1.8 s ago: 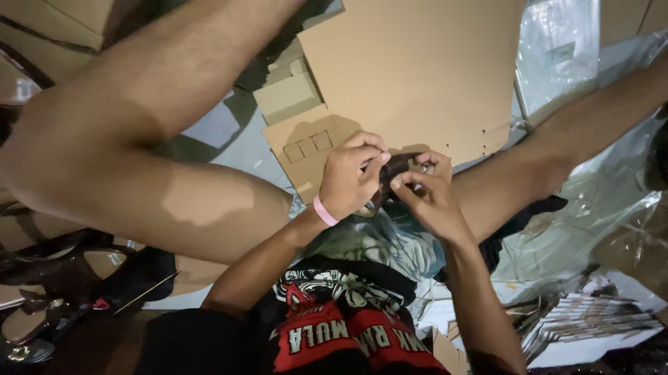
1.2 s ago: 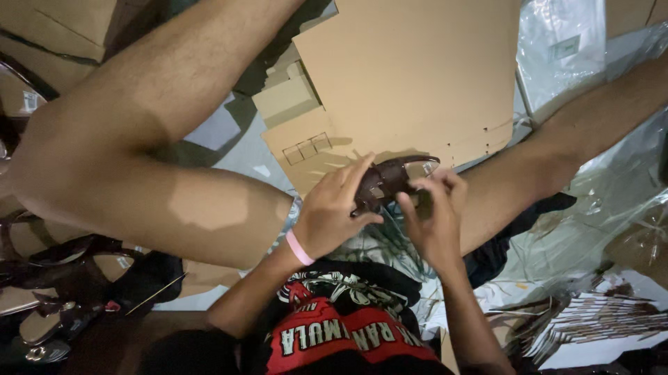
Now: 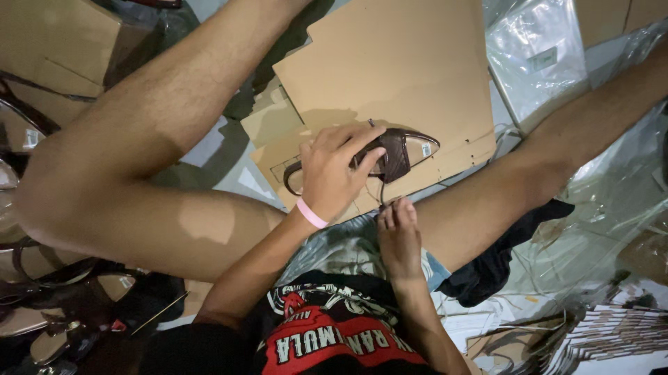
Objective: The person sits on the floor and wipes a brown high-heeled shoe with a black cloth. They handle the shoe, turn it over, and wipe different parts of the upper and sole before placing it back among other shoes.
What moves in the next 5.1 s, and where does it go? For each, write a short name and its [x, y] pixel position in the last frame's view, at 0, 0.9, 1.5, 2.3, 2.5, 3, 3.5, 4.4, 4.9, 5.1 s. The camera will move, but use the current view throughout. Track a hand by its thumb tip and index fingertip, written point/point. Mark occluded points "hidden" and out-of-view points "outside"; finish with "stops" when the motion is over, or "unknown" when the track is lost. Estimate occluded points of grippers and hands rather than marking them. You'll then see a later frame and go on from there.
brown pointed-toe strappy sandal: [365, 159] [347, 166] [348, 169] [351, 181] [349, 183] [349, 186] [349, 188] [351, 196] [353, 191] [352, 188]
left hand: [380, 155]/[380, 131] [348, 159]/[348, 139] [352, 161]/[348, 142] [360, 176]/[359, 157] [362, 178]/[362, 158] [364, 181]/[365, 161] [365, 184]/[366, 166] [356, 192]/[364, 158] [359, 182]/[367, 148] [353, 176]/[361, 150]
right hand: [407, 202]/[402, 198] [378, 196]/[356, 191] [439, 192]/[435, 172] [466, 171]/[460, 156] [419, 181]/[422, 167] [398, 192]/[398, 181] [398, 192]/[391, 180] [368, 204]/[383, 165] [372, 183]/[374, 160] [367, 175]/[368, 155]

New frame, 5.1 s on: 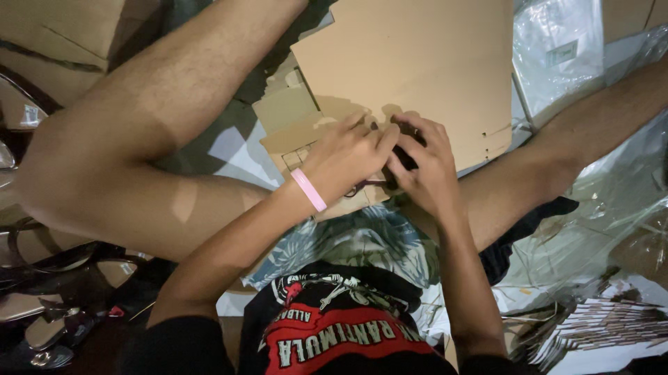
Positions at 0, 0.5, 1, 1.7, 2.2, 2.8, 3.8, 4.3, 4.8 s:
left hand: [377, 155]/[386, 127] [328, 150]/[338, 137] [356, 148]/[377, 147] [382, 160]/[381, 161] [384, 179]/[387, 170] [370, 155]/[387, 144] [377, 148]/[374, 145] [371, 163]/[374, 146] [381, 161]/[379, 157]
right hand: [390, 154]/[394, 132] [388, 151]/[390, 135] [392, 151]/[392, 136] [393, 161]/[399, 142] [397, 162]/[397, 135] [394, 150]/[395, 135] [394, 144]/[395, 132] [394, 147]/[397, 134] [406, 152]/[401, 138]

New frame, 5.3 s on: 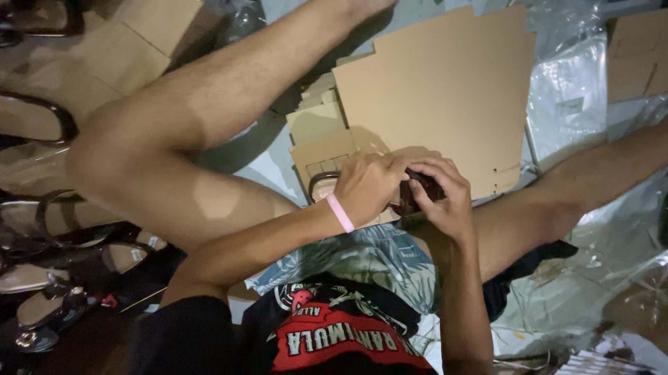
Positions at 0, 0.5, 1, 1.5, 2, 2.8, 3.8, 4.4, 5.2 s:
brown pointed-toe strappy sandal: [382, 192] [388, 179] [394, 181] [400, 184] [388, 190] [381, 191] [383, 183] [386, 184] [377, 207]
left hand: [399, 181]/[402, 170] [420, 188]/[418, 182] [420, 108]/[417, 102] [421, 181]/[424, 169] [411, 191]/[406, 185] [399, 195]/[400, 181] [407, 187]/[409, 171] [415, 172]/[411, 168] [391, 196]/[394, 191]
right hand: [413, 182]/[414, 166] [427, 183]/[426, 161] [461, 166]/[468, 153] [434, 180]/[437, 169] [424, 189]/[426, 176] [414, 186]/[422, 171] [421, 178]/[426, 164] [422, 176]/[427, 163] [394, 235]/[426, 192]

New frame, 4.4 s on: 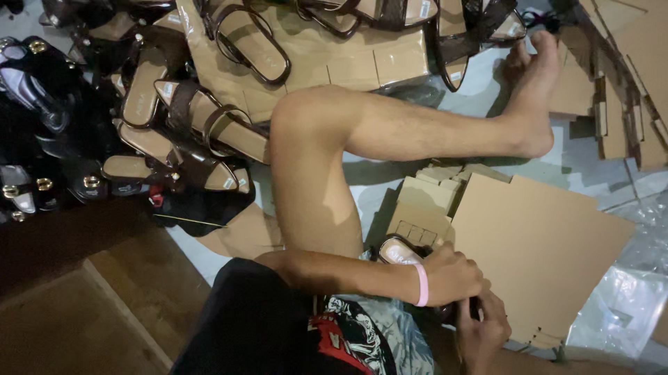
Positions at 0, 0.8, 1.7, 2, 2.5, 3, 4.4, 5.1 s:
brown pointed-toe strappy sandal: [432, 277] [422, 290] [421, 300] [419, 300] [415, 305] [413, 308] [399, 286] [405, 303]
left hand: [468, 286]/[465, 280] [442, 290]/[446, 288] [433, 298]/[437, 284] [433, 304]/[439, 286] [429, 301]/[431, 295] [423, 302]/[427, 299] [413, 285]/[420, 285] [422, 308]/[425, 299]
right hand: [465, 293]/[476, 285] [416, 324]/[468, 308] [448, 322]/[452, 312] [449, 324]/[454, 310] [430, 330]/[440, 325] [427, 323]/[431, 316] [412, 295]/[422, 298] [409, 307]/[419, 306]

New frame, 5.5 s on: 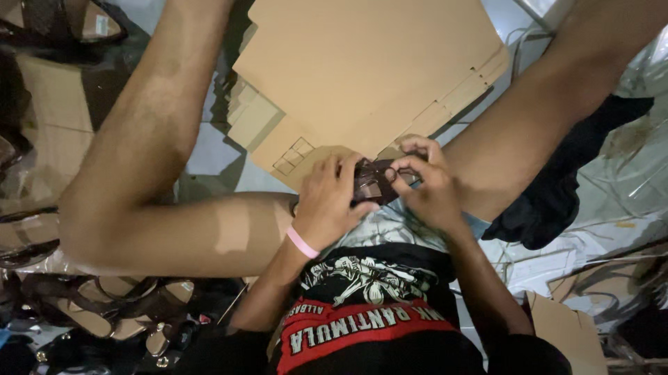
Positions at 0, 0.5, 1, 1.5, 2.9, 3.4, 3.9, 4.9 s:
brown pointed-toe strappy sandal: [367, 184] [362, 169] [342, 132] [334, 124] [344, 142] [351, 148] [353, 147] [355, 152]
left hand: [369, 208]/[358, 159] [364, 183]/[354, 159] [330, 155]/[342, 119] [351, 136]/[344, 111] [318, 129]/[317, 114] [335, 139]/[332, 129] [337, 133]/[333, 128] [342, 134]/[337, 127]
right hand: [391, 173]/[396, 166] [403, 168]/[402, 161] [395, 103]/[391, 100] [385, 117]/[375, 102] [367, 122]/[366, 107] [371, 135]/[372, 125] [377, 127]/[382, 119] [370, 138]/[373, 134]

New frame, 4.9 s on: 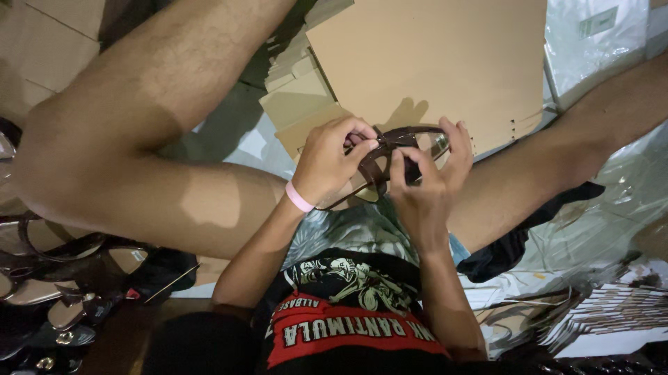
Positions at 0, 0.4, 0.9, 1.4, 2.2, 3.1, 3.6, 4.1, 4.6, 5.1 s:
right hand: [398, 156]/[404, 153] [389, 159]/[401, 150] [394, 154]/[398, 152] [396, 164]/[402, 163] [391, 166]/[402, 165] [387, 166]/[396, 164] [392, 159]/[391, 158] [385, 154]/[388, 148] [394, 161]/[401, 155] [389, 164]/[399, 160]

